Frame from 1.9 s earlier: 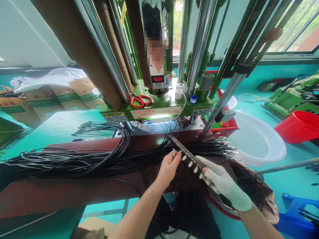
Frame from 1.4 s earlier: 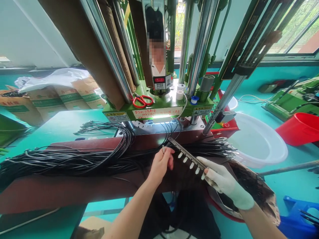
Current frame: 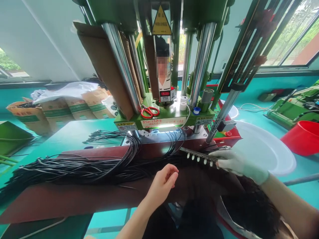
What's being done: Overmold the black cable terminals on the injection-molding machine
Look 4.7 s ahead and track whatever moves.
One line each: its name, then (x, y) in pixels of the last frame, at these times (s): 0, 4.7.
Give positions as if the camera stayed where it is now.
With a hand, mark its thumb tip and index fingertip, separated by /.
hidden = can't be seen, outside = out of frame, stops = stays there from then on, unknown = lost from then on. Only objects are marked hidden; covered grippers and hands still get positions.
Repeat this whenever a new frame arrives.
left hand: (176, 173)/(178, 175) (182, 133)/(188, 134)
right hand: (217, 162)/(209, 157) (180, 115)/(177, 119)

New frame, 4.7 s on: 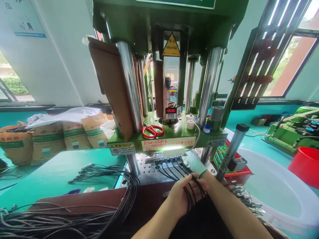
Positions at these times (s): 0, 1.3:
metal terminal fixture bar: (165, 159) (180, 178)
bunch of black cables with terminals: (185, 183) (97, 173)
left hand: (191, 175)/(197, 176) (102, 165)/(97, 172)
right hand: (184, 148)/(181, 152) (201, 176)/(199, 174)

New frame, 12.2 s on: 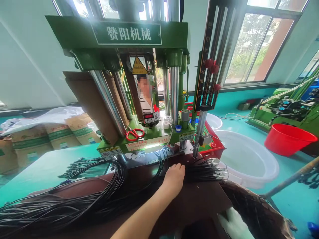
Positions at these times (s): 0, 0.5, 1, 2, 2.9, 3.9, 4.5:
bunch of black cables with terminals: hidden (185, 164) (183, 173) (196, 160) (195, 201) (195, 212) (169, 188)
left hand: (183, 175)/(184, 170) (182, 166)/(182, 167) (178, 176)/(175, 183) (188, 166)/(187, 169) outside/(195, 238) (199, 193)/(205, 204) (174, 179)/(175, 186)

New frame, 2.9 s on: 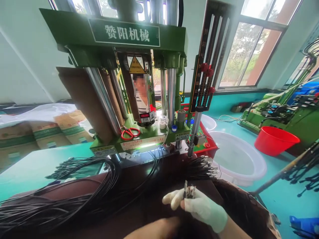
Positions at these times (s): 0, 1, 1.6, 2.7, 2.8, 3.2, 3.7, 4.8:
metal terminal fixture bar: hidden hidden (164, 160) (186, 172) (186, 173) (190, 172) (187, 173) (184, 176)
bunch of black cables with terminals: (189, 198) (188, 209) (163, 187) (182, 191) (182, 190) (176, 186) (180, 189) (176, 190)
left hand: (187, 237)/(188, 234) (193, 191)/(198, 202) (169, 178)/(170, 185) (191, 192)/(187, 196) (192, 192)/(187, 196) (183, 179)/(183, 187) (188, 185)/(186, 193) (184, 182)/(182, 190)
right hand: (183, 204)/(174, 207) (174, 197)/(165, 184) (176, 161)/(172, 157) (194, 182)/(187, 178) (193, 182)/(187, 178) (196, 180)/(190, 174) (195, 181)/(189, 174) (193, 184)/(188, 176)

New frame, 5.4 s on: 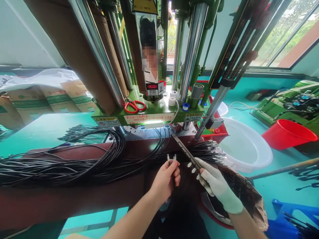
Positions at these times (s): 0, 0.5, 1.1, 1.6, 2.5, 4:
metal terminal fixture bar: (190, 157) (189, 160) (189, 160) (187, 162) (185, 162) (164, 145)
bunch of black cables with terminals: (173, 174) (177, 175) (178, 182) (178, 181) (178, 184) (164, 163)
left hand: (178, 160)/(178, 165) (183, 161)/(180, 168) (169, 155)/(173, 159) (177, 158)/(174, 165) (173, 158)/(170, 169) (138, 164)/(138, 168)
right hand: (200, 168)/(195, 158) (200, 169)/(194, 161) (200, 169)/(195, 160) (199, 170)/(193, 162) (198, 171)/(192, 162) (177, 143)/(172, 143)

